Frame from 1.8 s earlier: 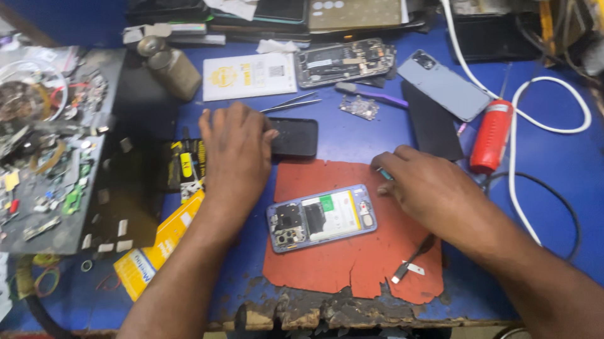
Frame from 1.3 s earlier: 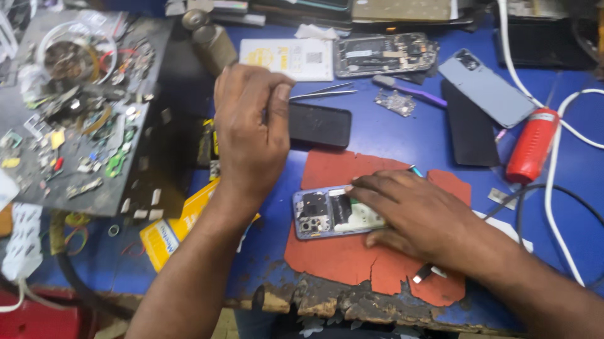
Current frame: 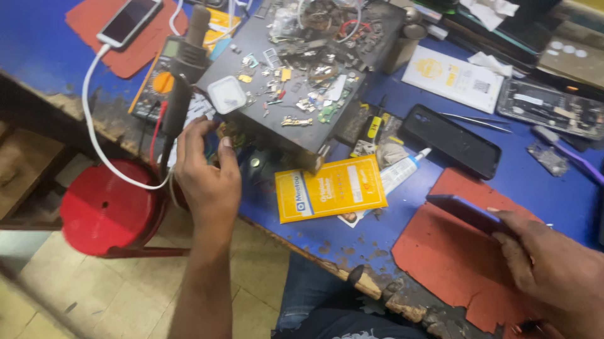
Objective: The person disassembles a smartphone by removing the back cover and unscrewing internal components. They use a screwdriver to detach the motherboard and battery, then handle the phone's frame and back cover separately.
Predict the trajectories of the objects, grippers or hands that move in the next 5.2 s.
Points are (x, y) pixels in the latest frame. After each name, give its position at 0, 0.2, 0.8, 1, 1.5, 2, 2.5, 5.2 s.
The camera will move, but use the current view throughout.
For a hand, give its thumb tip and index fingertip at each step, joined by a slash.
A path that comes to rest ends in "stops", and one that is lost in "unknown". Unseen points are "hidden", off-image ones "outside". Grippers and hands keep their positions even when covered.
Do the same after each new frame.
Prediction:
smartphone body with cracked screen: (472, 215) (502, 233) (443, 205) (400, 182) (324, 150) (321, 155) (322, 157) hidden
purple phone frame: (472, 212) (502, 233) (439, 205) (400, 182) (322, 150) (319, 155) (320, 157) hidden
SIM ejector pin: hidden hidden hidden (278, 156) (285, 121) (284, 125) (285, 126) hidden
left hand: (222, 141)/(211, 124) (229, 143)/(230, 130) (264, 167)/(267, 154) (270, 157)/(272, 145) (275, 132)/(268, 125) (279, 131)/(268, 119) (279, 132)/(268, 123) (488, 198)/(487, 188)
right hand: (500, 233)/(503, 209) (523, 236)/(507, 214) (466, 208)/(450, 184) (426, 193)/(417, 156) (346, 155)/(352, 98) (343, 158)/(349, 105) (345, 159)/(348, 111) unknown

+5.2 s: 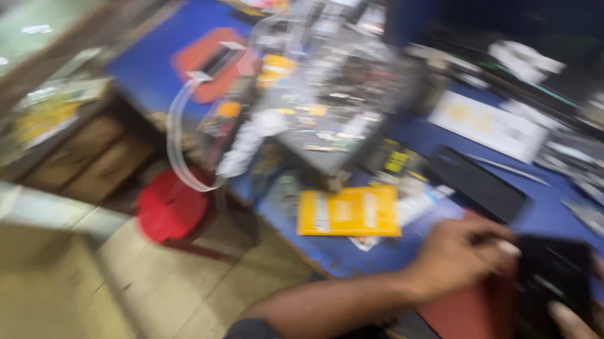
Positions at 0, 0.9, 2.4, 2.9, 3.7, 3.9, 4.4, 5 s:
smartphone body with cracked screen: hidden (546, 303) (547, 286) (517, 268) (517, 271) (522, 273) (524, 270) (539, 278)
purple phone frame: hidden (546, 303) (553, 290) (520, 263) (522, 268) (528, 272) (532, 268) (550, 273)
SIM tray with red and white card: hidden (505, 248) hidden (519, 225) stops
left hand: (507, 250)/(509, 240) (485, 246)/(506, 235) (583, 309)/(554, 220) (535, 261)/(496, 196) (540, 269)/(501, 202) (543, 279)/(507, 208) (548, 285)/(512, 213) (553, 282)/(523, 222)

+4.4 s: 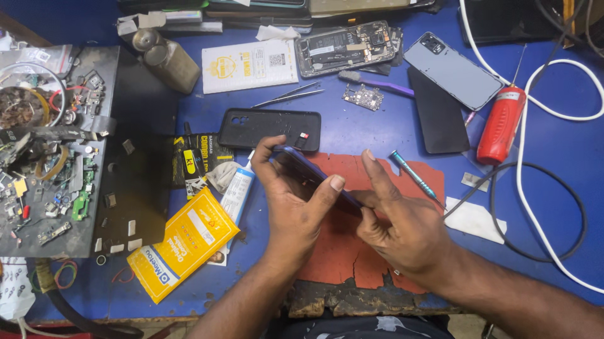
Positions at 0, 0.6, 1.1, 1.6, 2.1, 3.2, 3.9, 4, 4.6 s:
smartphone body with cracked screen: (315, 183) (320, 185) (323, 181) (346, 186) (357, 196) (375, 203) (362, 204) (358, 202) (326, 193)
purple phone frame: (319, 176) (324, 175) (327, 170) (346, 181) (358, 190) (375, 197) (362, 191) (358, 191) (326, 188)
left hand: (338, 180)/(282, 138) (330, 180)/(289, 142) (338, 187)/(306, 149) (373, 207)/(336, 164) (385, 212)/(360, 177) (360, 219)/(383, 170) (350, 218)/(342, 174) (345, 210)/(328, 186) (305, 190)/(287, 177)
right hand: (360, 211)/(370, 155) (355, 201)/(367, 147) (356, 191)/(355, 147) (361, 201)/(365, 166) (384, 205)/(385, 183) (398, 205)/(394, 185) (420, 193)/(403, 163) (422, 190)/(406, 159) (400, 209)/(382, 159)

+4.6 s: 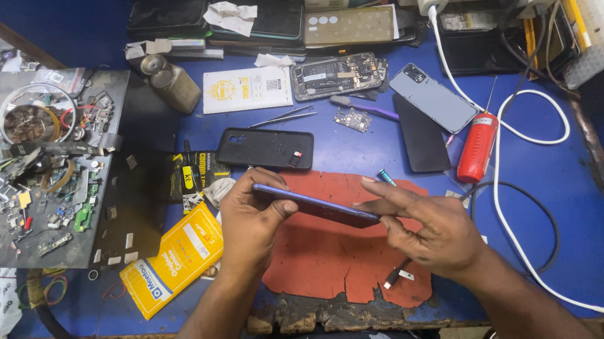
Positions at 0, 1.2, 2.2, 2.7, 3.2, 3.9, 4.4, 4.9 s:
smartphone body with cracked screen: (318, 207) (320, 217) (323, 222) (326, 219) (353, 233) (347, 237) (363, 237) (352, 225)
purple phone frame: (318, 202) (320, 212) (323, 220) (325, 207) (354, 222) (347, 232) (363, 233) (351, 220)
left hand: (299, 204)/(282, 192) (312, 217)/(301, 203) (331, 228)/(326, 187) (347, 230)/(296, 177) (384, 234)/(332, 198) (353, 236)/(343, 200) (357, 234)/(365, 201) (352, 234)/(347, 188)
right hand: (387, 223)/(370, 175) (360, 223)/(346, 205) (335, 224)/(331, 188) (353, 214)/(354, 173) (387, 230)/(404, 181) (383, 239)/(381, 187) (384, 233)/(387, 183) (391, 223)/(397, 172)

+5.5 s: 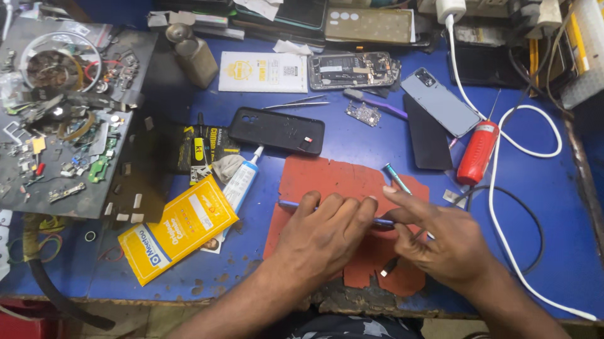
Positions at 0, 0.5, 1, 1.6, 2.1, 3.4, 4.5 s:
smartphone body with cracked screen: (338, 214) (343, 226) (335, 223) (329, 224) (315, 225) (324, 243) (325, 245)
purple phone frame: (338, 213) (344, 225) (337, 223) (332, 223) (318, 243) (330, 247) (330, 254)
left hand: (359, 232)/(369, 201) (331, 231)/(339, 201) (332, 232)/(334, 198) (327, 233)/(329, 195) (318, 252)/(300, 197) (305, 271)/(299, 223) (317, 278)/(298, 229)
right hand: (400, 227)/(393, 186) (390, 234)/(379, 197) (372, 241)/(350, 185) (355, 237)/(333, 180) (345, 256)/(330, 215) (346, 281)/(345, 213) (356, 285)/(354, 218)

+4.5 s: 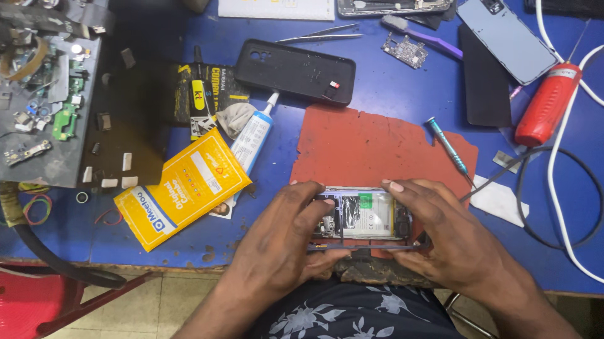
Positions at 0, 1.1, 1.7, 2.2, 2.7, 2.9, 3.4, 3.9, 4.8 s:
purple phone frame: (357, 221) (354, 200) (350, 137) stops
teal screwdriver: (450, 150) (450, 150) (450, 150) (450, 150) (450, 150) (449, 148) (521, 165) (412, 243) (383, 241)
left hand: (346, 252)/(329, 199) (336, 231)/(319, 181) (346, 168)/(335, 112) (333, 216)/(331, 190) (342, 241)/(343, 202) (341, 243)/(343, 197) (324, 240)/(316, 183) (339, 242)/(326, 179) (326, 243)/(324, 187)
right hand: (386, 256)/(395, 186) (429, 202)/(429, 161) outside/(502, 326) outside (493, 249)/(495, 219) (456, 167)/(460, 141) (503, 163)/(510, 146) (411, 253)/(391, 215) (373, 249)/(361, 206)

